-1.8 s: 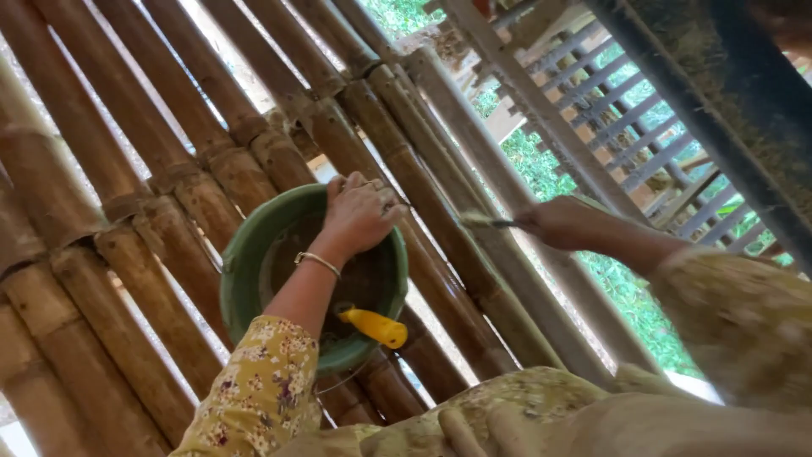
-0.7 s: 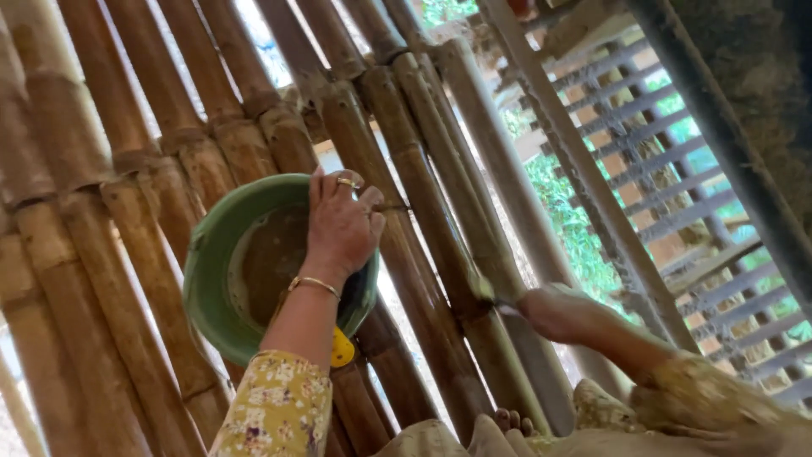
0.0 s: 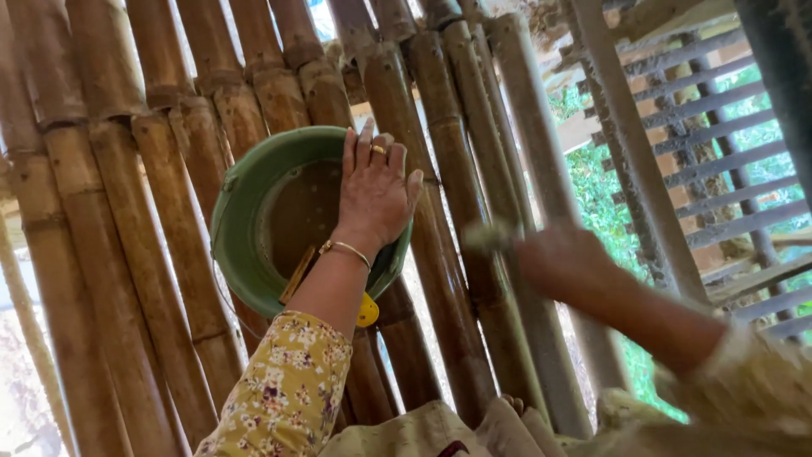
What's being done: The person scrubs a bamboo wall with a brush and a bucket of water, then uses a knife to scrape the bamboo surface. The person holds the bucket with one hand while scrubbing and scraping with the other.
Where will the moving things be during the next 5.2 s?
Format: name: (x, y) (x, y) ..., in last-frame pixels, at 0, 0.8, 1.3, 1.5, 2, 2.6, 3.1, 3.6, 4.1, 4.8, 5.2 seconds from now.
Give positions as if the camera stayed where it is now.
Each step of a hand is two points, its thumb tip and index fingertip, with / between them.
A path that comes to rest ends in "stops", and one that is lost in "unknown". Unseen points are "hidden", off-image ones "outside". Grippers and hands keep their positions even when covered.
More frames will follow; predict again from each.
brush with pale bristles: (497, 239) (463, 227) (475, 268) (475, 241) (449, 119) (447, 185) (480, 281) (491, 242) (515, 270) (490, 239) (481, 232)
left hand: (422, 178)/(400, 158) (406, 179)/(400, 159) (406, 180)/(401, 158) (404, 179)/(400, 157) (404, 183)/(402, 160) (404, 183)/(400, 158) (407, 181)/(402, 159) (407, 183)/(402, 161) stops
right hand: (538, 278)/(548, 286) (476, 258)/(485, 267) (492, 312)/(503, 314) (509, 274)/(509, 277) (469, 128)/(492, 144) (460, 220)/(470, 224) (495, 289)/(508, 299) (519, 276)/(521, 273) (539, 290)/(553, 299) (515, 278)/(518, 275) (503, 266)/(514, 276)

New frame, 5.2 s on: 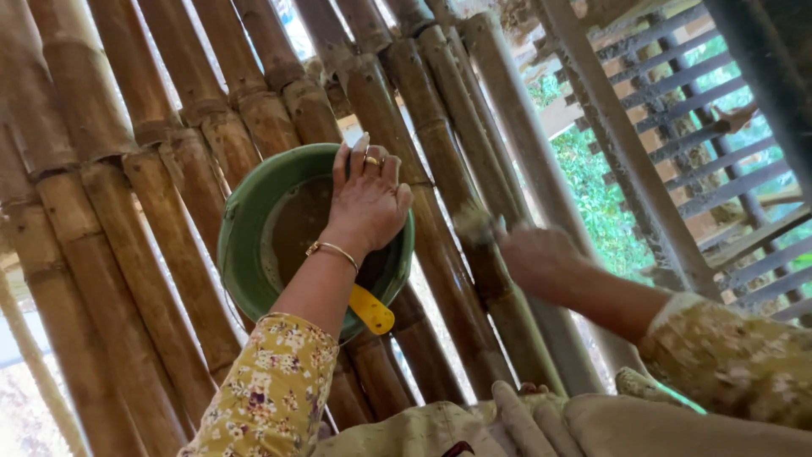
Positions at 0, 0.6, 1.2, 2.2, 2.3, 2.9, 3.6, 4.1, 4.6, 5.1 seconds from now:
brush with pale bristles: (481, 227) (463, 225) (369, 217) (503, 254) (509, 260) (460, 132) (472, 178) (456, 176) (464, 210) (489, 217)
left hand: (407, 192)/(395, 174) (412, 189)/(399, 176) (364, 139)/(368, 163) (388, 168)/(379, 161) (389, 170)/(380, 161) stops
right hand: (506, 258)/(518, 266) (479, 245)/(486, 260) (413, 243)/(393, 226) (540, 285)/(539, 285) (547, 284)/(541, 288) (493, 156)/(491, 167) (508, 187)/(509, 195) (477, 201)/(484, 213) (491, 247)/(498, 250) (517, 247)/(505, 235)

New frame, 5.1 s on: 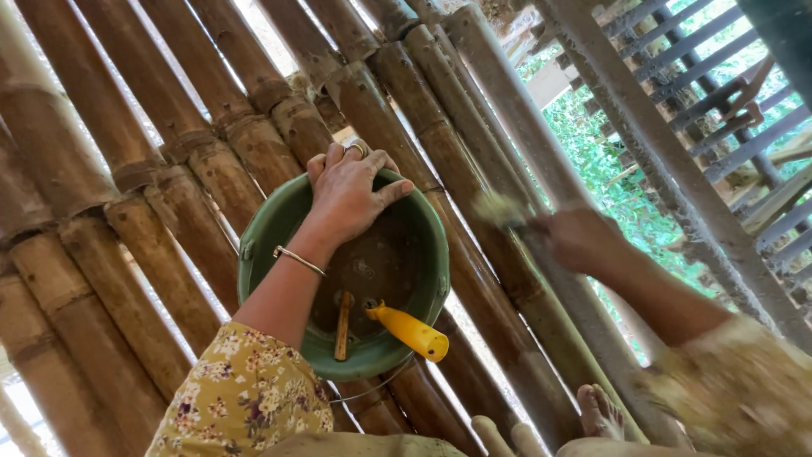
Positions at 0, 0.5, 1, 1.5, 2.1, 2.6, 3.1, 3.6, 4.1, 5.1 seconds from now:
green plastic bucket: (344, 273) (343, 273) (340, 272) (339, 274) (341, 270) (337, 271) (336, 269) (340, 269) (373, 265) (380, 267)
brush with pale bristles: (510, 216) (513, 228) (514, 242) (455, 174) (528, 251) (544, 256) (555, 302) (563, 339) (571, 348) (610, 362)
left hand: (410, 187)/(393, 179) (412, 185)/(395, 179) (411, 186)/(392, 179) (409, 188)/(391, 181) (454, 219)/(437, 222) (456, 240)/(451, 237) (457, 236)/(441, 235) (455, 233)/(438, 248) (493, 241)/(472, 252) (512, 246)/(481, 243)
right hand: (545, 242)/(527, 232) (548, 257)/(534, 247) (546, 281)/(543, 279) (476, 201)/(479, 201) (559, 284)/(543, 270) (571, 279)/(563, 279) (604, 343)/(574, 319) (604, 392)/(576, 358) (612, 403)/(583, 365) (647, 385)/(630, 375)

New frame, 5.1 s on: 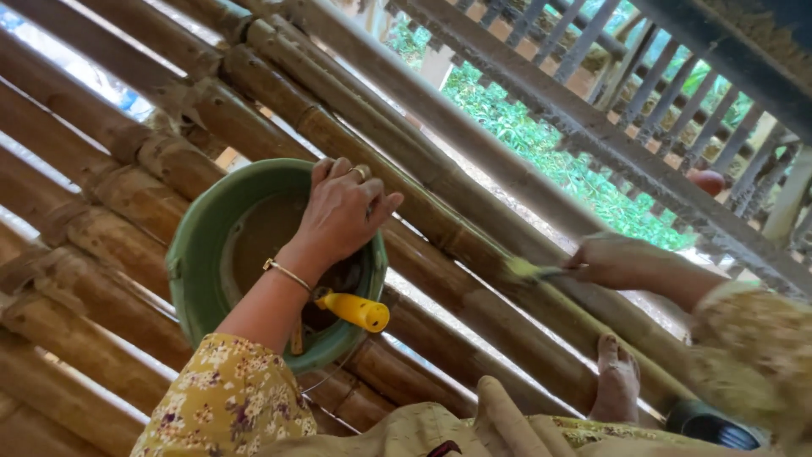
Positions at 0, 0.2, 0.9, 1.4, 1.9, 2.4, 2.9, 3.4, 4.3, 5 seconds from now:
green plastic bucket: (277, 267) (276, 270) (289, 273) (271, 260) (264, 251) stops
brush with pale bristles: (535, 272) (474, 228) (393, 153) (385, 107) (308, 46) (290, 40) (316, 52) (323, 83) (334, 87) (427, 127)
left hand: (396, 200)/(372, 208) (358, 160)/(359, 175) (331, 193)/(327, 167) (296, 161)/(272, 150) (277, 152)/(257, 145) (279, 150)/(254, 138) stops
right hand: (568, 279)/(557, 276) (522, 251)/(511, 245) (449, 170)/(435, 159) (422, 126)/(427, 125) (335, 57)/(339, 66) (314, 44)/(309, 40) (327, 66)/(345, 70) (351, 102)/(363, 111) (366, 102)/(378, 110) (463, 128)/(471, 136)

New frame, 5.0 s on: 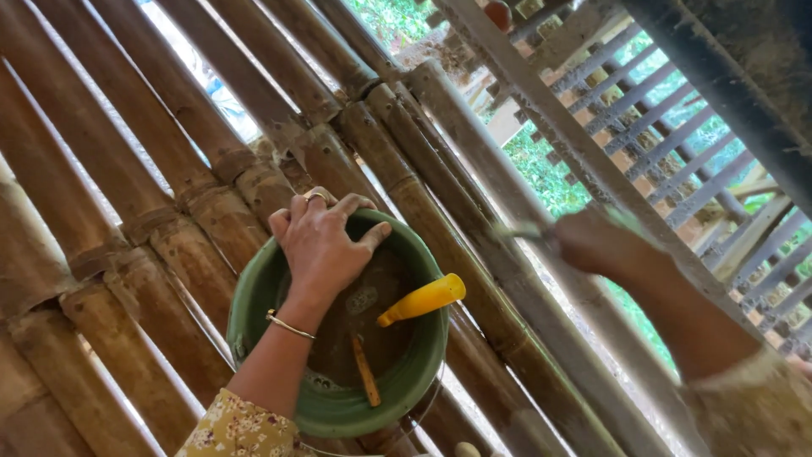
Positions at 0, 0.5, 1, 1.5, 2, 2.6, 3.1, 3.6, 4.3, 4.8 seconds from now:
green plastic bucket: (339, 324) (337, 323) (336, 324) (337, 319) (337, 319) (340, 310) (346, 309) (348, 321) (343, 312) (338, 312)
brush with pale bristles: (520, 234) (513, 223) (495, 191) (490, 210) (491, 234) (528, 279) (400, 273) (413, 282) (441, 133) (395, 85)
left hand: (385, 230)/(367, 212) (385, 232)/(367, 212) (383, 232)/(366, 212) (385, 231)/(367, 213) (387, 229)/(368, 210) (386, 226)/(365, 210) (389, 223)/(373, 211) (367, 223)/(348, 209) (327, 213)/(307, 208) (329, 187)/(325, 208)
right hand: (561, 249)/(562, 255) (552, 243)/(558, 249) (517, 203)/(519, 206) (529, 237)/(530, 238) (528, 264)/(527, 265) (563, 306)/(560, 312) (467, 259)/(425, 263) (501, 287)/(468, 278) (473, 163)/(481, 168) (415, 115)/(423, 130)

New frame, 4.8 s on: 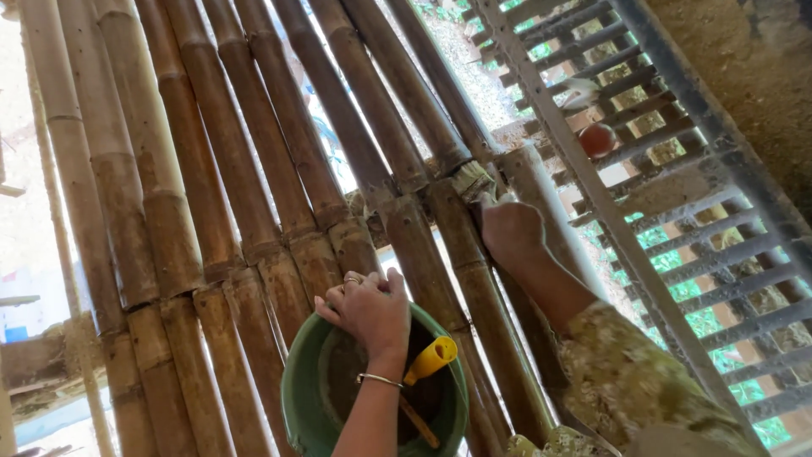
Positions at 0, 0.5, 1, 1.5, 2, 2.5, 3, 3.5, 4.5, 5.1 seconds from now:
brush with pale bristles: (478, 187) (505, 236) (525, 213) (510, 207) (516, 211) (518, 205) (519, 237) (536, 276) (555, 329) (525, 305)
left hand: (395, 274)/(388, 290) (391, 281)/(391, 289) (411, 275)/(404, 290) (405, 281)/(397, 298) (405, 287)/(392, 298) (412, 290)/(392, 299) (419, 285)/(405, 289) (432, 291)/(412, 297) (457, 306)/(438, 310) (458, 304)/(441, 308)
right hand: (490, 218)/(496, 232) (521, 263)/(528, 280) (555, 261)/(559, 270) (534, 253)/(537, 261) (534, 243)/(534, 258) (530, 237)/(533, 240) (538, 269)/(540, 272) (555, 301)/(567, 318) (582, 360)/(587, 375) (542, 342)/(549, 357)

